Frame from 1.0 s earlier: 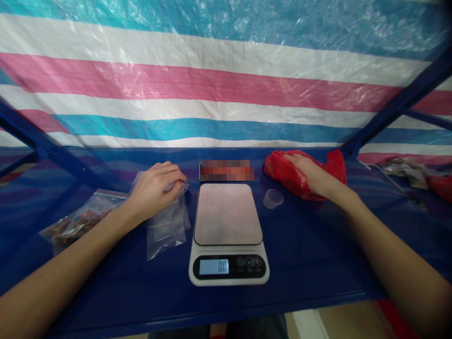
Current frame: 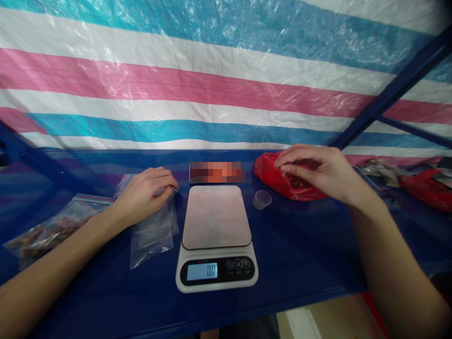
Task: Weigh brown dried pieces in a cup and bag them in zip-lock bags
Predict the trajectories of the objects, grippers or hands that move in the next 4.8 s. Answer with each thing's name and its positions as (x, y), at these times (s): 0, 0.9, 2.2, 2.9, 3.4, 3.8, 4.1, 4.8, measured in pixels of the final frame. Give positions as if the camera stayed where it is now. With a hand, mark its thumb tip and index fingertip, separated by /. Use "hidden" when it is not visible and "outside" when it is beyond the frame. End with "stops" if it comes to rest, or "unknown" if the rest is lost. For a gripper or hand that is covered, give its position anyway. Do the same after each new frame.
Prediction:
left hand: (172, 184)/(176, 191) (172, 185)/(177, 192) (173, 186)/(176, 193) (173, 186)/(176, 193) (174, 186)/(176, 193) (172, 187)/(177, 195) (172, 192)/(184, 197) (173, 192)/(184, 196)
right hand: (281, 167)/(276, 169) (271, 184)/(268, 184) (286, 167)/(278, 168) (284, 163)/(278, 166) (274, 180)/(271, 180) (263, 198)/(259, 198) (264, 200)/(259, 199) (284, 174)/(274, 171)

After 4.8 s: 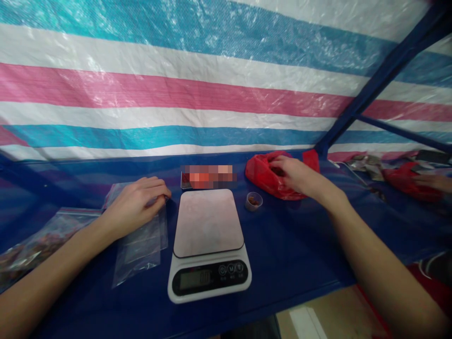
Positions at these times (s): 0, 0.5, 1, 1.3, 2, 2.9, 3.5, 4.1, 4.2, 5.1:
right hand: (275, 175)/(266, 172) (272, 171)/(265, 172) (274, 160)/(270, 161) (261, 184)/(260, 184) (249, 204)/(250, 203) (272, 172)/(259, 170) (268, 171)/(263, 169) (253, 206)/(247, 205) (253, 205)/(247, 203) (277, 178)/(259, 172)

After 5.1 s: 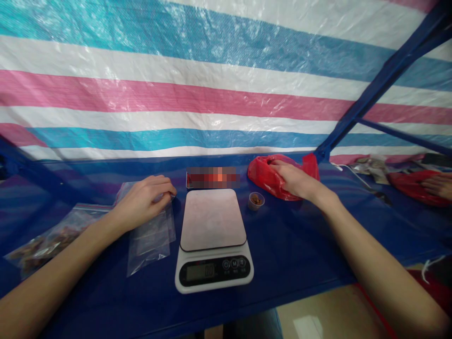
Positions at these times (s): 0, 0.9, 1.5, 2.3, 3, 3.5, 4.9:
right hand: (279, 179)/(261, 173) (276, 163)/(271, 165) (277, 163)/(273, 164) (276, 160)/(275, 159) (254, 204)/(252, 204) (254, 205)/(254, 203) (256, 200)/(254, 204)

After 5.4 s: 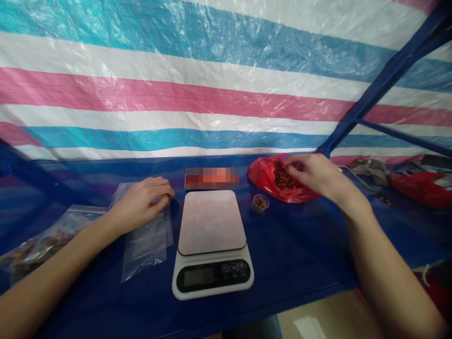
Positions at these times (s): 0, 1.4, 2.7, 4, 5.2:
right hand: (287, 167)/(283, 171) (257, 203)/(254, 201) (258, 197)/(258, 198) (261, 194)/(261, 195) (260, 221)/(252, 210)

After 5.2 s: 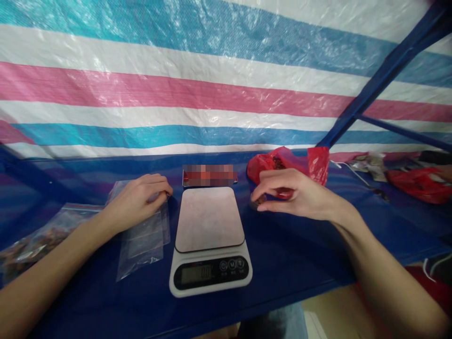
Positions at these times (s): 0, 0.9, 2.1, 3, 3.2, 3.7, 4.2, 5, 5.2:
small clear plastic cup: (258, 201) (258, 201) (249, 196) (212, 209) stops
empty clear zip-lock bag: hidden hidden hidden hidden (145, 224) (149, 224) (151, 223) (156, 190) (161, 192)
portion of brown dried pieces: (259, 199) (259, 199) (252, 192) (213, 203) stops
left hand: (167, 191)/(170, 198) (167, 191)/(170, 197) (166, 191)/(171, 199) (165, 189)/(169, 197) (162, 196)/(154, 198) (164, 203)/(162, 207) (166, 193)/(160, 197) (164, 177)/(163, 166) (169, 182)/(165, 174)
right hand: (258, 218)/(250, 207) (258, 266)/(234, 271) (253, 205)/(236, 176) (232, 186)/(220, 160) (270, 147)/(262, 143) (268, 152)/(258, 153) (265, 154)/(256, 155) (262, 160)/(250, 162) (262, 162)/(249, 165)

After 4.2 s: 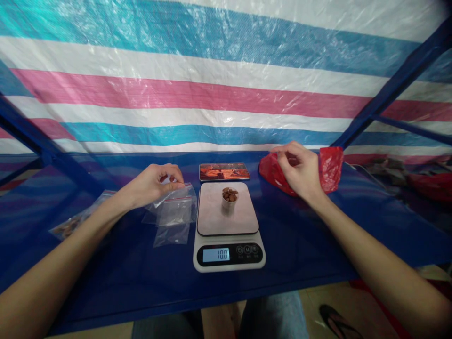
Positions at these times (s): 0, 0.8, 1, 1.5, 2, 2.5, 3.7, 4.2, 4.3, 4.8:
empty clear zip-lock bag: (174, 210) (179, 181) (183, 183) (178, 185) (181, 172) (221, 181) (226, 200) (225, 203) (224, 202) (213, 219)
left hand: (187, 185)/(181, 189) (187, 170)/(184, 161) (191, 175)/(186, 168) (193, 173)/(185, 177) (204, 167)/(190, 174) (232, 194)/(228, 200) (218, 185)/(231, 167) (221, 187)/(232, 170) (222, 188)/(233, 170) (216, 185)/(225, 179)
right hand: (278, 151)/(269, 153) (276, 157)/(264, 159) (275, 159)/(263, 161) (269, 161)/(257, 160) (263, 165)/(253, 166) (227, 198)/(232, 195) (235, 202)/(231, 196) (236, 206)/(230, 196) (236, 206)/(227, 195) (212, 213)/(206, 206)

